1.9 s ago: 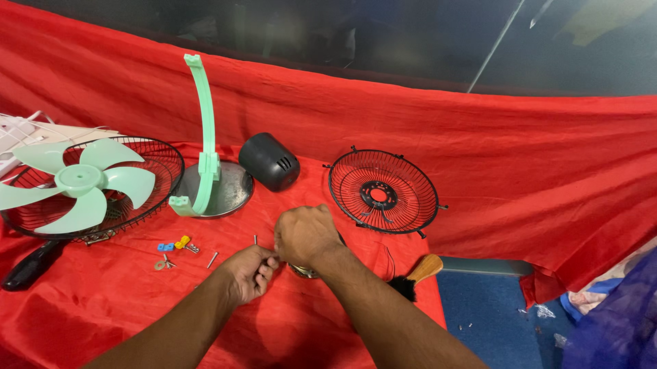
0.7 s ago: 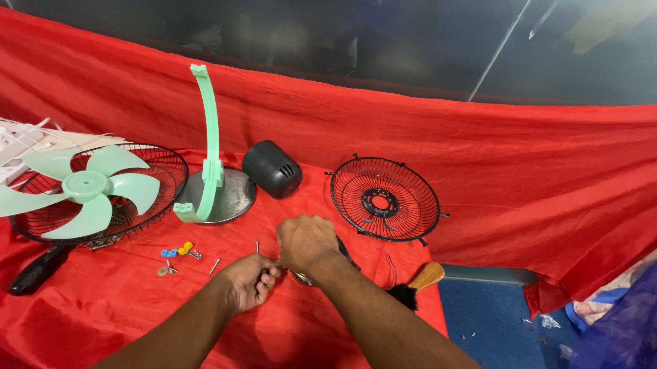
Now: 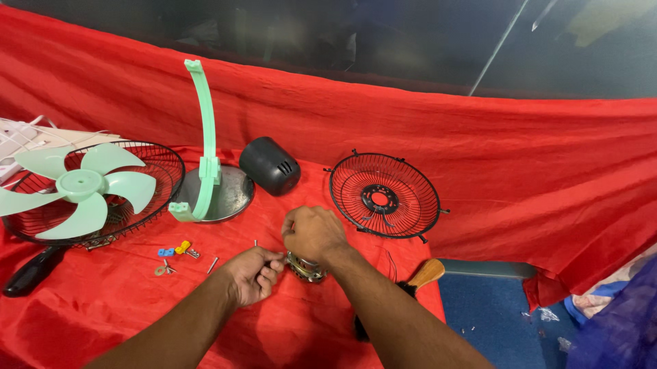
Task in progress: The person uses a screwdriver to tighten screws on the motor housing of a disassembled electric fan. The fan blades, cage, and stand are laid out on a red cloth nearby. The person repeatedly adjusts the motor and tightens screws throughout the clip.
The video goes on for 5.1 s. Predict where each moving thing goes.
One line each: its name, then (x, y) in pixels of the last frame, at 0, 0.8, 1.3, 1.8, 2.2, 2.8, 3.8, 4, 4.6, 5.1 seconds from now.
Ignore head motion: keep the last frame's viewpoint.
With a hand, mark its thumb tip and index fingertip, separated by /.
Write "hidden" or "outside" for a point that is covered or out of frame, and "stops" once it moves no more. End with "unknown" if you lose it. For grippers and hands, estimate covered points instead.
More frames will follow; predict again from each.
silver metal fan motor with wires: (306, 264) (306, 266) (308, 267) (310, 265) (311, 263) (311, 251) (304, 273) stops
black-handled screwdriver: hidden hidden hidden hidden hidden hidden (340, 193) (338, 165) (324, 184) (318, 189)
left hand: (281, 255)/(278, 257) (280, 257)/(280, 257) (282, 260)/(283, 260) (294, 251)/(280, 255) (307, 246)/(305, 258) (303, 241)/(300, 246) (299, 264)/(297, 264) stops
right hand: (294, 234)/(290, 232) (293, 236)/(292, 240) (297, 245)/(295, 233) (295, 230)/(301, 226) (291, 199)/(300, 209) (337, 222)/(335, 222) (330, 195)/(340, 161) (331, 167)/(355, 117) (318, 192)/(343, 144) (313, 199)/(336, 151)

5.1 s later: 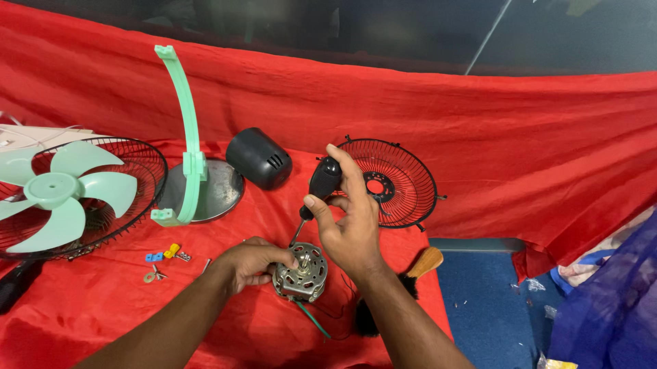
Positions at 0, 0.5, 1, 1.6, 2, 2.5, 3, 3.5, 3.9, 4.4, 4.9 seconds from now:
black-handled screwdriver: (317, 193) (319, 202) (308, 189) (305, 188) (321, 191) (319, 193) (309, 191) (307, 192) (306, 192) stops
right hand: (309, 198)/(332, 147) (306, 205)/(334, 159) (308, 182)/(322, 138) (300, 174)/(325, 140) (308, 179)/(332, 147) (315, 176)/(327, 144) (314, 176)/(320, 134) (306, 175)/(317, 137) (295, 175)/(305, 145) (301, 178)/(300, 139) (297, 177)/(299, 136)

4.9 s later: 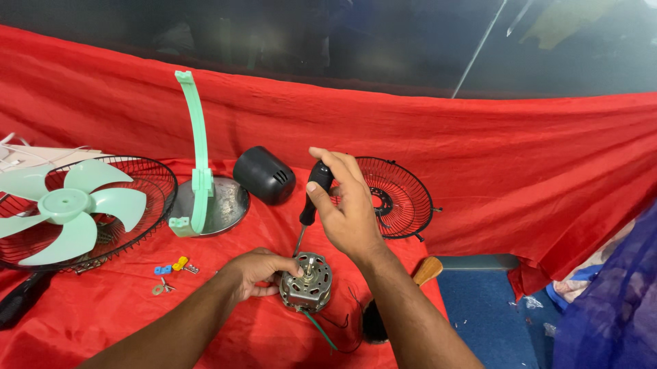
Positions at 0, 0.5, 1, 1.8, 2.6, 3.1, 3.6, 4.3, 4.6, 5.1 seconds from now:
right hand: (309, 187)/(311, 150) (296, 194)/(310, 163) (308, 190)/(312, 152) (305, 191)/(305, 161) (308, 187)/(315, 158) (318, 184)/(317, 151) (307, 185)/(317, 159) (312, 189)/(317, 153) (312, 191)/(314, 152) (309, 197)/(304, 154)

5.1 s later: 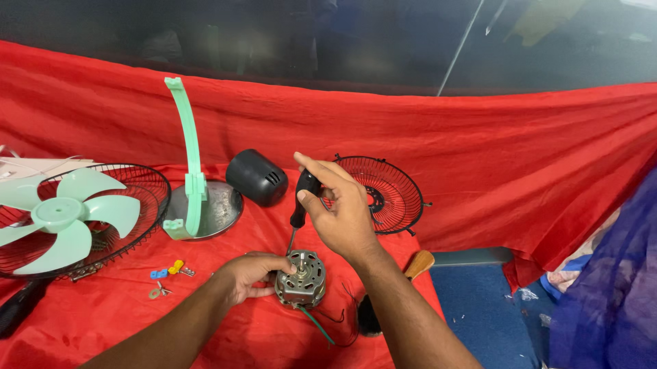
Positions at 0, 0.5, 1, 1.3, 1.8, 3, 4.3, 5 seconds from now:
right hand: (303, 195)/(297, 153) (299, 194)/(294, 162) (301, 190)/(292, 156) (297, 192)/(294, 165) (304, 189)/(297, 157) (297, 183)/(295, 158) (293, 189)/(287, 159) (297, 194)/(295, 158)

